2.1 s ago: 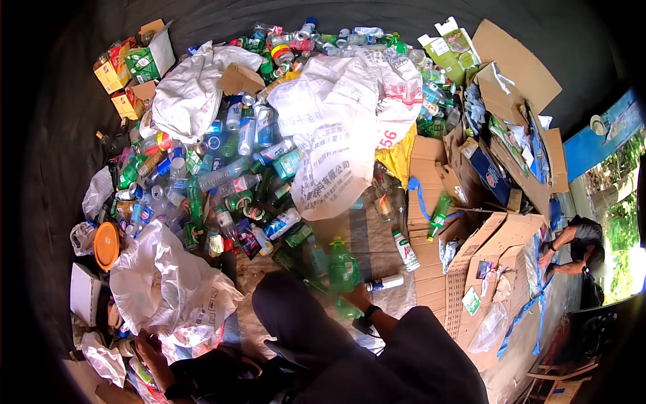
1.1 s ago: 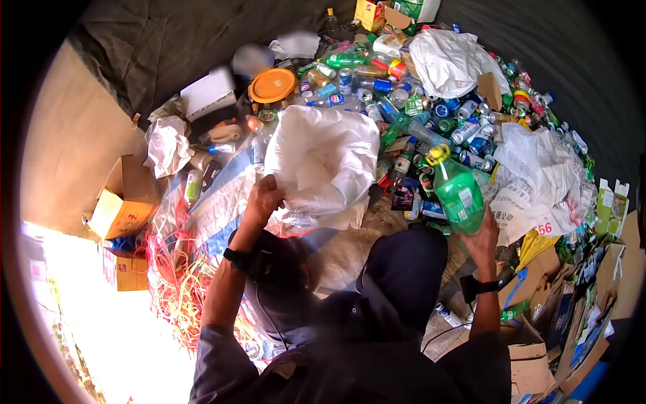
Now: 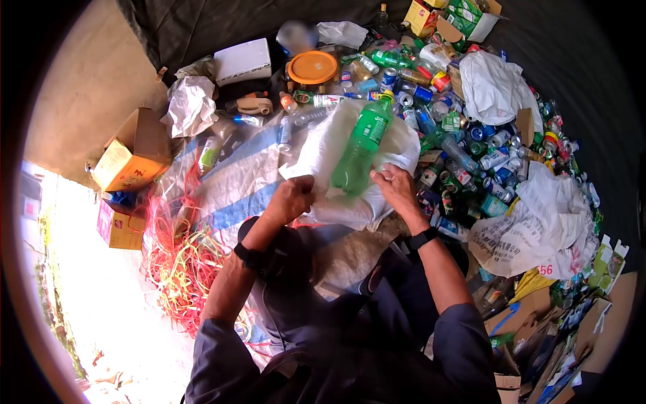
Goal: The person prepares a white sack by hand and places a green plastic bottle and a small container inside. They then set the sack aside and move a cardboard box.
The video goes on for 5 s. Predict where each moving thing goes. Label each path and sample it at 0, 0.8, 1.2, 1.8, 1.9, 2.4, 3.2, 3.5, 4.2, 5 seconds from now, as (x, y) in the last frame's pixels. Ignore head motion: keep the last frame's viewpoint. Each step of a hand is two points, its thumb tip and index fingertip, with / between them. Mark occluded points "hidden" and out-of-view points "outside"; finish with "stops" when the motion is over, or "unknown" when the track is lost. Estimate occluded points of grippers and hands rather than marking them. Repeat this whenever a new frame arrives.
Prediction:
large green plastic bottle with yellow cap: (363, 144) (351, 155) (347, 157) (320, 200) (320, 196) (322, 218) (367, 217) (368, 211) (370, 216) (370, 216)
white woven sack with rolled rim: (353, 167) (335, 178) (339, 177) (349, 176) (348, 174) (352, 189) (374, 190) (369, 186) (366, 185) (379, 185)
left hand: (315, 193)/(309, 194) (297, 208)/(291, 210) (286, 204)/(282, 205) (287, 203)/(284, 202) (285, 202)/(283, 201) (301, 204)/(282, 185) (306, 189)/(307, 184) (307, 189)/(308, 183) (301, 180)/(299, 180) (303, 166)/(300, 159)
right hand: (373, 173)/(383, 168) (365, 109)/(367, 117) (376, 119)/(374, 121) (328, 196)/(331, 177) (322, 194)/(328, 177) (326, 214)/(337, 202) (373, 226)/(383, 223) (365, 219)/(372, 218) (414, 175)/(431, 168) (420, 176)/(423, 171)

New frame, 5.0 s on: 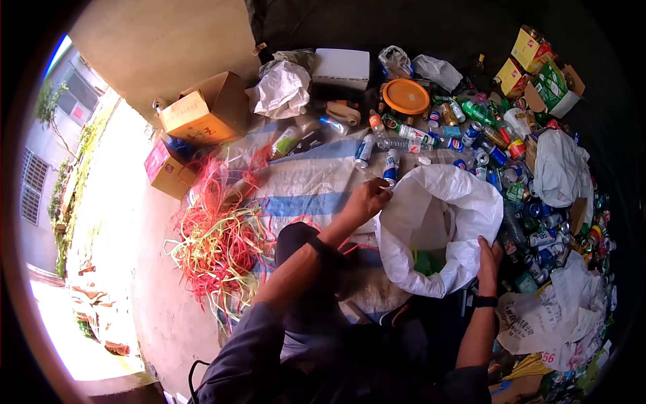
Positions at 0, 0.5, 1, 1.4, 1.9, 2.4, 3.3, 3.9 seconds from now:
white woven sack with rolled rim: (439, 230) (441, 228) (426, 247) stops
left hand: (389, 192)/(386, 184) (399, 193)/(392, 183) (425, 199)/(424, 181) (430, 213)/(433, 207) (433, 223)/(433, 215) (376, 236)/(374, 230) (215, 324)/(214, 329) (203, 225)/(201, 228)
right hand: (481, 235)/(484, 232) (492, 238)/(503, 233) (479, 234)/(493, 221) (477, 209)/(487, 204) (453, 210)/(463, 202) (450, 247)/(456, 237) (461, 280)/(459, 284) (420, 151)/(420, 160)

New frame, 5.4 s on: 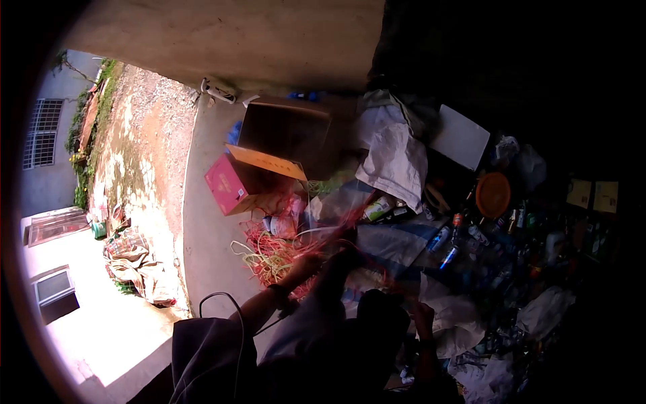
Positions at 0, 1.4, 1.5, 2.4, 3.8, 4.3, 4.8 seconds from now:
open orange cardboard box: (281, 138) (281, 138) (282, 144) (288, 127) (272, 126) (290, 132) (287, 130)
crumpled white woven sack: (394, 160) (389, 158) (390, 157) (390, 161) (386, 162) (381, 161) (377, 174)
left hand: (321, 266)/(318, 268) (303, 179)/(301, 183) (303, 168)/(301, 174) (278, 140)/(274, 136) (241, 118)/(239, 98) (272, 144)/(262, 142) (341, 218)/(340, 207)
right hand: (414, 302)/(412, 305) (413, 208)/(423, 205) (413, 203)/(425, 201) (407, 209)/(408, 210) (390, 216)/(388, 219) (389, 216)/(387, 221) (378, 233)/(380, 237)

